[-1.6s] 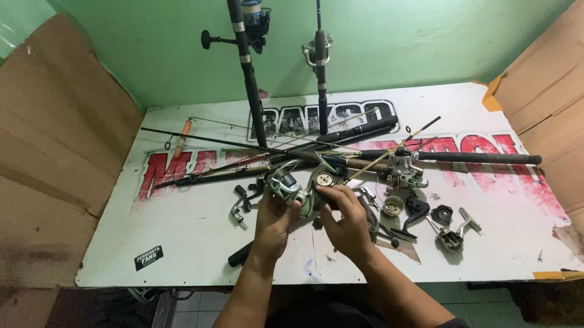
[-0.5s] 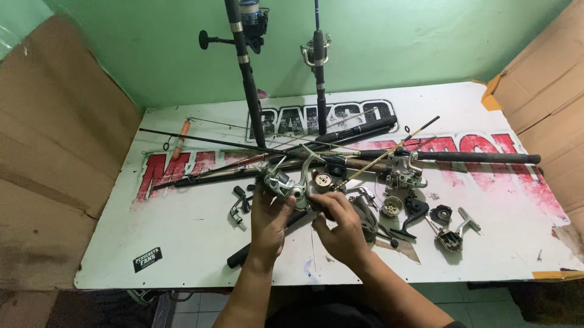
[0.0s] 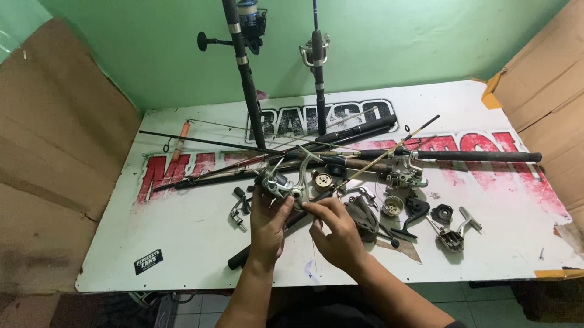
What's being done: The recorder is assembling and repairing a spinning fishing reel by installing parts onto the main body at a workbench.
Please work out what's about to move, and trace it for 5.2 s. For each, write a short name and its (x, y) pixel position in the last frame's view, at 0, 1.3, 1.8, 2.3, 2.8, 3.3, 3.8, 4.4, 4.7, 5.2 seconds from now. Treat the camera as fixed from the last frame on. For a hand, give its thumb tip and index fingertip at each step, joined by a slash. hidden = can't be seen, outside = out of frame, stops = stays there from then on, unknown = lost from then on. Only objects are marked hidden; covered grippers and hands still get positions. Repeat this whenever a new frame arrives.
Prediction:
silver spinning reel with dark spool: (286, 187) (288, 189) (292, 192) (290, 196) (293, 198) (291, 196) (292, 191) (288, 189) stops
small dark hand tool: hidden (316, 204) (319, 205) (327, 207) (325, 210) (327, 210) (326, 212) stops
left hand: (292, 201)/(270, 178) (298, 204)/(271, 179) (302, 208)/(277, 181) (293, 211)/(284, 185) (299, 213)/(298, 196) (296, 209)/(297, 198) (295, 204)/(292, 193) (290, 203)/(288, 190) (292, 204)/(290, 189) (293, 207)/(289, 189)
right hand: (317, 218)/(301, 203) (318, 213)/(305, 194) (318, 213)/(308, 194) (324, 220)/(320, 199) (317, 221)/(318, 204) (316, 221)/(318, 203) (313, 220)/(316, 201) (314, 220)/(309, 205) (314, 224)/(311, 203) (315, 226)/(311, 209)

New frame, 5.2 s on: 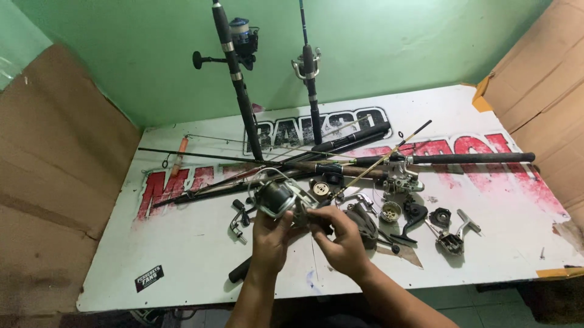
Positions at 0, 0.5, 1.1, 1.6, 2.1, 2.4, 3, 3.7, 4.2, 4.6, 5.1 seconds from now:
right hand: (312, 232)/(307, 215) (311, 230)/(306, 214) (309, 221)/(305, 209) (314, 221)/(309, 212) stops

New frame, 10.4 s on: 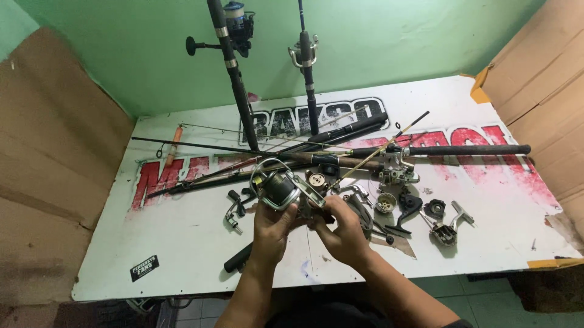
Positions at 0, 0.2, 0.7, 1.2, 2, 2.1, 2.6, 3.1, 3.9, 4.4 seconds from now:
small dark hand tool: (326, 215) (325, 215) (324, 216) (326, 216) (329, 206) (329, 212) (328, 208) (327, 205) (321, 202) (318, 210)
left hand: (293, 207)/(283, 190) (292, 208)/(282, 190) (292, 209)/(284, 193) (291, 207)/(278, 190) (292, 209)/(277, 187) (291, 208)/(278, 187) (298, 208)/(278, 184) (282, 207)/(282, 190) (278, 200)/(281, 192) (283, 203)/(280, 192)
right hand: (312, 213)/(310, 207) (311, 215)/(308, 206) (308, 215)/(306, 208) (312, 215)/(310, 205) (319, 215)/(316, 197) (309, 215)/(306, 192) (303, 217)/(305, 209) (313, 205)/(310, 199) (325, 206)/(319, 191) (315, 210)/(303, 195)

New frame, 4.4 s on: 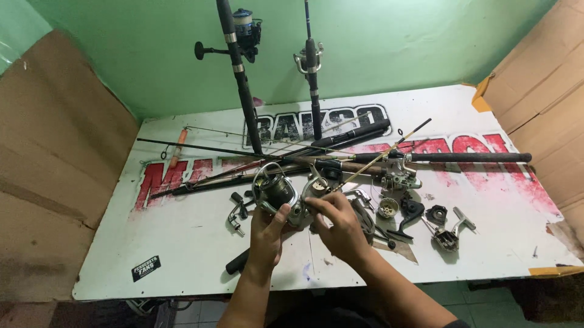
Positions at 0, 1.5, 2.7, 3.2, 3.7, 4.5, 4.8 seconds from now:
left hand: (286, 206)/(283, 194) (287, 209)/(289, 201) (291, 209)/(292, 203) (291, 207)/(291, 198) stops

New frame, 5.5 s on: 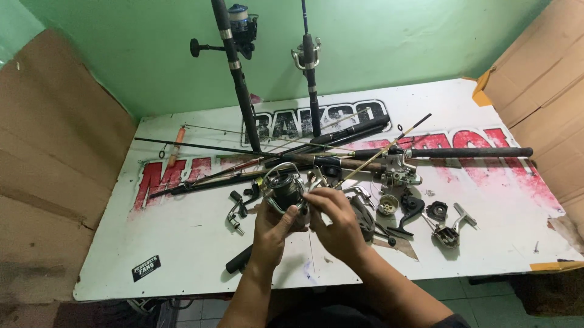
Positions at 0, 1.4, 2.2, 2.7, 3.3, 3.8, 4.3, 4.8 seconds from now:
left hand: (291, 206)/(287, 195) (292, 205)/(290, 195) (282, 211)/(283, 187) (279, 212)/(277, 188) (282, 212)/(281, 191) (284, 211)/(282, 190) (283, 213)/(281, 192) (285, 214)/(282, 188)
right hand: (310, 205)/(303, 194) (306, 211)/(298, 200) (309, 205)/(303, 191) (307, 209)/(298, 197) (310, 207)/(296, 198) (307, 211)/(294, 203) (309, 208)/(295, 199) (315, 202)/(303, 193)

